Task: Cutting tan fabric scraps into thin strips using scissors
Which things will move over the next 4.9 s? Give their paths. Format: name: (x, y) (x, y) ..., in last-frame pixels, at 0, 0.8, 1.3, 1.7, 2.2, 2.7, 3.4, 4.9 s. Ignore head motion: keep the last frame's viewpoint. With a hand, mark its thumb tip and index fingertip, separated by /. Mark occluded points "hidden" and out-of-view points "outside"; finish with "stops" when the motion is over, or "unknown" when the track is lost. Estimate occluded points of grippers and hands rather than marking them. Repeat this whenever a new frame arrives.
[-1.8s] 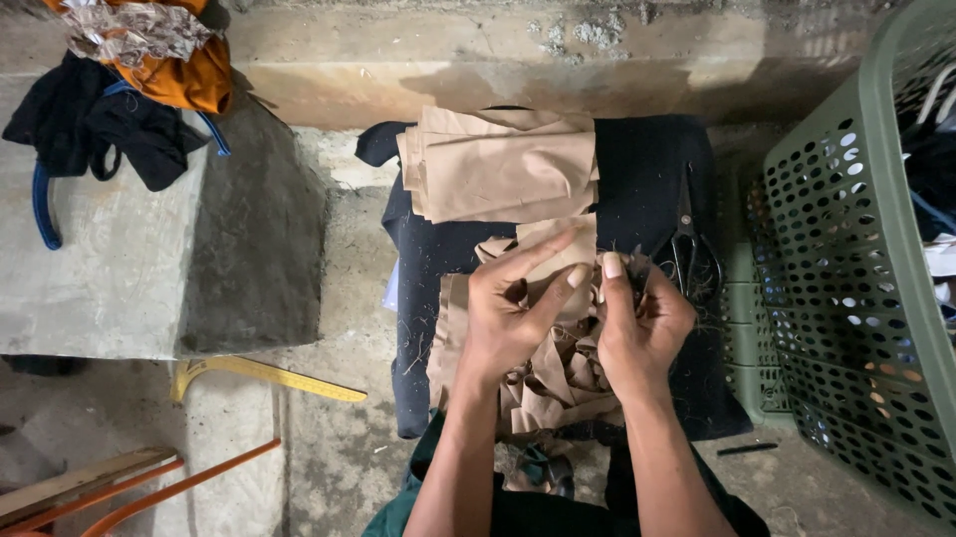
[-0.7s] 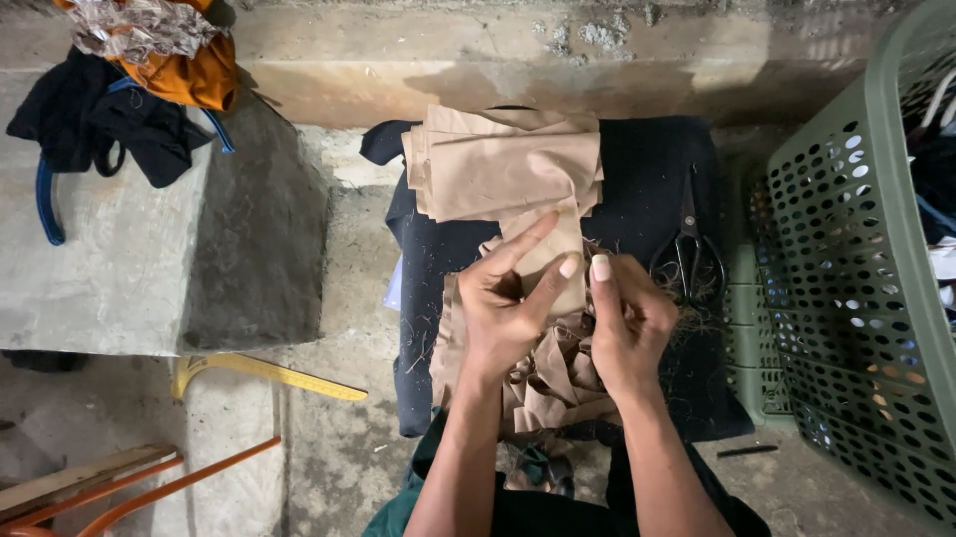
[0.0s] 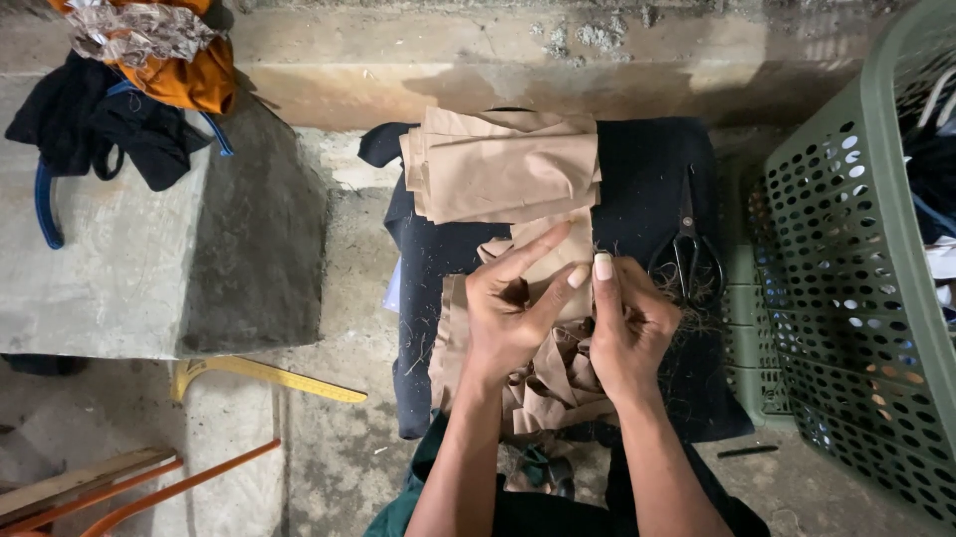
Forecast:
small metal thread snips: hidden hidden hidden (610, 279) (608, 284) (622, 277) hidden (589, 291)
short tan fabric strip: (559, 260) (561, 259) (566, 259) (531, 242) stops
left hand: (580, 269)/(560, 222) (582, 270)/(564, 221) (587, 272)/(573, 224) (548, 271)/(525, 212) (535, 264)/(496, 193) (556, 276)/(519, 198) (554, 275)/(511, 200) (559, 274)/(518, 197)
right hand: (600, 266)/(577, 286) (602, 265)/(575, 280) (613, 269)/(586, 290) (582, 273)/(576, 281) (560, 272)/(562, 274) (583, 266)/(579, 273) (585, 267)/(578, 318) (609, 265)/(584, 318)

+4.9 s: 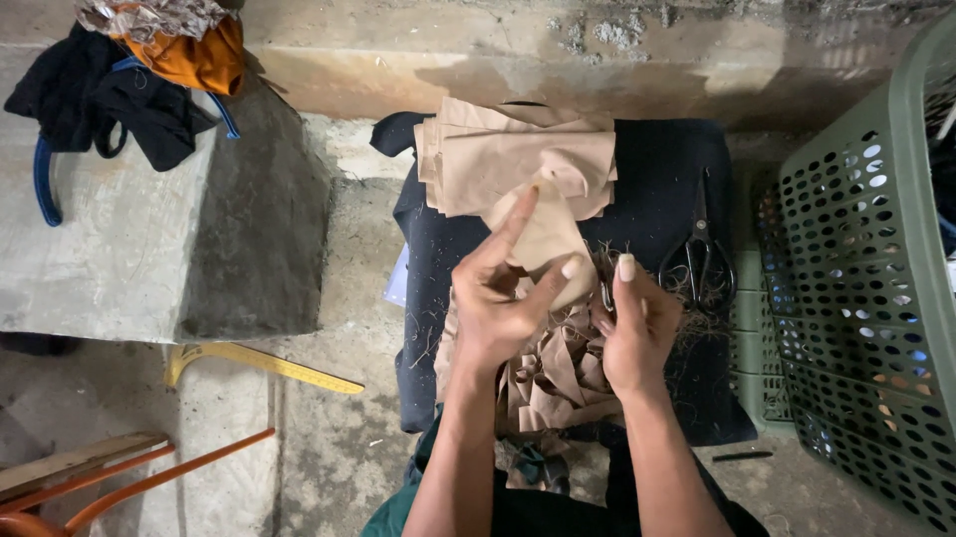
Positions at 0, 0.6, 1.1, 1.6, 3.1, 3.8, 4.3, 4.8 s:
small metal thread snips: (606, 291) (604, 293) (633, 280) (625, 279) hidden (614, 281) stops
short tan fabric strip: (547, 239) (543, 236) (558, 246) (553, 240) (561, 242) (542, 230) (557, 243) (570, 248)
left hand: (580, 273)/(543, 192) (576, 272)/(539, 193) (582, 274)/(556, 194) (575, 274)/(542, 194) (587, 272)/(549, 193) (565, 262)/(527, 195) (563, 253)/(538, 197) (578, 255)/(569, 215)
right hand: (629, 265)/(599, 319) (623, 269)/(591, 315) (602, 264)/(594, 275) (645, 266)/(597, 272) (612, 265)/(590, 301) (588, 270)/(574, 279) (579, 274)/(584, 298) (580, 266)/(580, 278)

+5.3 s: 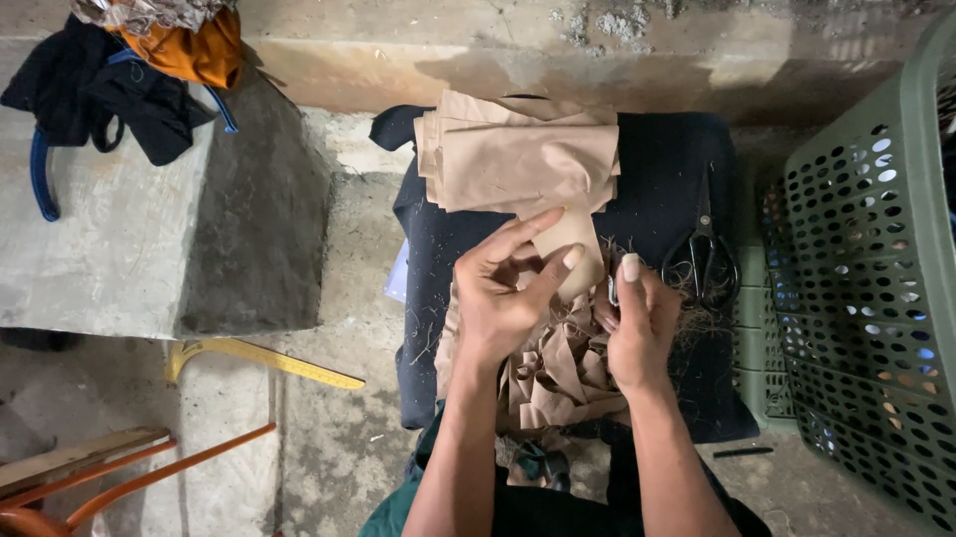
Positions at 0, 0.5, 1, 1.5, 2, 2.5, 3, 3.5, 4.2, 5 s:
small metal thread snips: (612, 283) (619, 281) (647, 269) (674, 255) (724, 302) (561, 391) (572, 443) (516, 274) (663, 370) (691, 383)
short tan fabric strip: (568, 246) (530, 224) (535, 228) (567, 275) (557, 382) (490, 478) (494, 445) (459, 369) (466, 379) (466, 379)
left hand: (575, 259)/(557, 212) (538, 241)/(488, 181) (511, 221)/(470, 180) (518, 232)/(508, 206) (501, 329)/(507, 312) (494, 392)/(493, 400) (476, 352)/(472, 347) (475, 343)/(459, 333) (551, 396)/(541, 355) (624, 335)/(630, 330)
right hand: (626, 265)/(601, 305) (566, 284)/(575, 281) (603, 261)/(606, 252) (626, 255)/(624, 248) (651, 295)/(655, 277) (507, 409)/(521, 375) (531, 439)/(545, 455) (466, 287)/(487, 279) (628, 363)/(637, 355) (670, 371)/(671, 369)

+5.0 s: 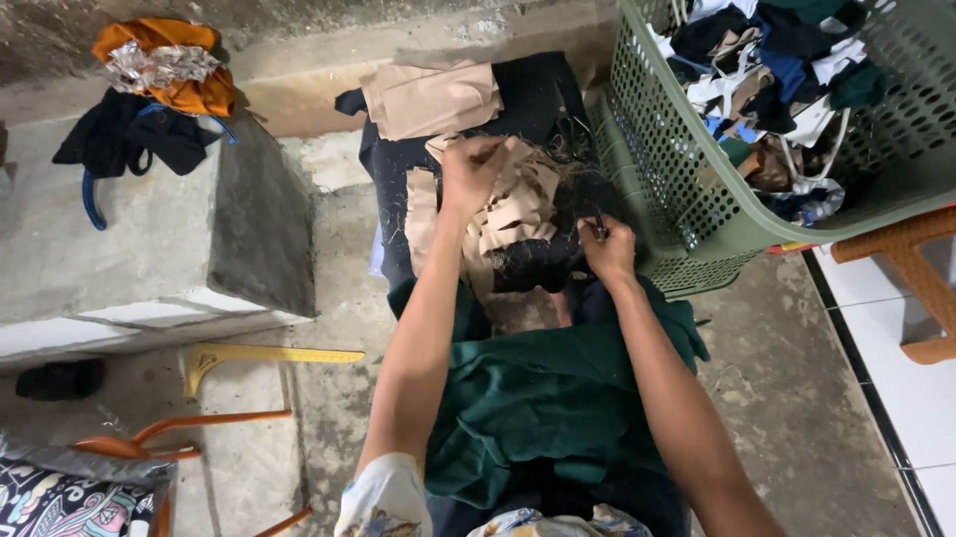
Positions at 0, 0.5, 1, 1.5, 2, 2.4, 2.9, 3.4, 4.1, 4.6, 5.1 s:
small metal thread snips: (599, 227) (609, 229) (609, 228) (607, 226) (608, 226) (607, 226) (608, 228) (577, 227) (581, 226) (578, 222) (599, 239)
long tan fabric strip: hidden hidden hidden hidden hidden hidden (519, 164) (518, 136) (529, 105) (538, 152) (542, 197)
wide tan fabric strip: (442, 149) (443, 147) (450, 151) (470, 159) (483, 159) stops
left hand: (513, 146)/(516, 142) (492, 158)/(494, 155) (443, 142)/(429, 154) (468, 128)/(475, 134) (493, 227)/(483, 219) (490, 210)/(491, 206) (512, 147)/(518, 137) (509, 97)/(501, 67) (524, 87)/(477, 15) (537, 127)/(494, 60) (520, 159)/(514, 136)
right hand: (582, 222)/(583, 222) (591, 224)/(593, 225) (591, 224)/(594, 225) (589, 222)/(592, 222) (591, 223)/(594, 224) (589, 223)/(592, 224) (590, 219)/(591, 223) (550, 230)/(560, 228) (558, 220)/(559, 223) (542, 230)/(545, 238) (553, 244)/(575, 266)

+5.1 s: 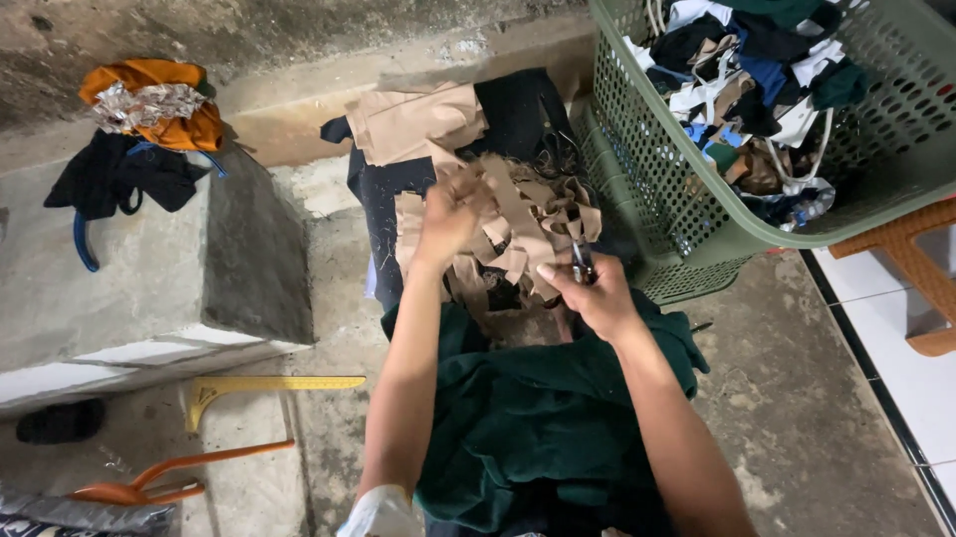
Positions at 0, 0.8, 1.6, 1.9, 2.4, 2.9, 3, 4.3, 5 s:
small metal thread snips: (581, 263) (586, 267) (572, 295) (581, 288) (598, 276) (616, 276) (617, 276) (626, 304) (604, 336)
long tan fabric strip: (521, 224) (531, 266) (515, 264) (517, 252) (530, 254) (544, 242) (546, 242) (552, 252) (537, 241)
left hand: (497, 187)/(490, 163) (541, 290)/(551, 305) (520, 267)/(520, 311) (526, 256)/(532, 262) (531, 250)/(540, 257) (566, 254)/(556, 272) (572, 252)/(560, 273) (557, 248)/(554, 214) (539, 186)/(548, 163)
right hand: (536, 270)/(559, 292) (544, 275)/(541, 263) (536, 295)/(548, 321) (546, 281)/(567, 335) (556, 280)/(554, 278) (570, 277)/(565, 281) (572, 275)/(566, 281) (576, 292)/(579, 313) (563, 339)/(572, 348)

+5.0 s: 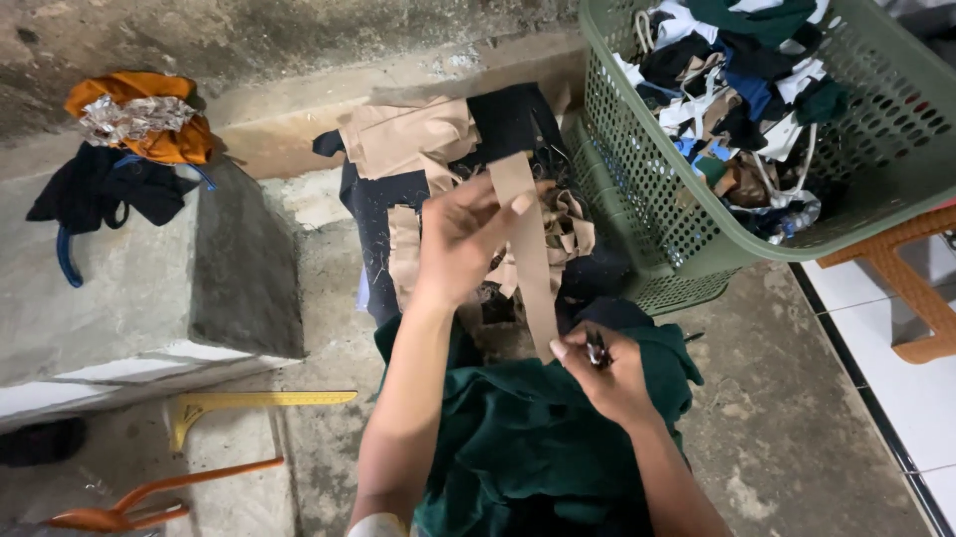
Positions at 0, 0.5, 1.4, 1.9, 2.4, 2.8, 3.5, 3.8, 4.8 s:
small metal thread snips: (596, 348) (569, 381) (554, 369) (569, 227) (524, 176) (497, 145) (483, 186) (488, 220) (501, 156)
long tan fabric strip: (529, 254) (503, 242) (458, 193) (451, 172) (459, 185) (464, 190) (446, 184) (440, 192) (473, 188)
left hand: (531, 200)/(540, 177) (492, 117)/(505, 103) outside (448, 110)/(457, 72) (462, 196)/(474, 196) (483, 210)/(461, 231) (422, 161)/(433, 157) (411, 156)/(418, 146) (475, 213)/(459, 224)
right hand: (556, 351)/(565, 360) (540, 377)/(548, 390) (536, 379)/(570, 386) (531, 206)/(554, 264) (464, 160)/(473, 181) (460, 164)/(461, 156) (454, 209)/(462, 199) (469, 246)/(479, 241) (471, 165)/(480, 176)

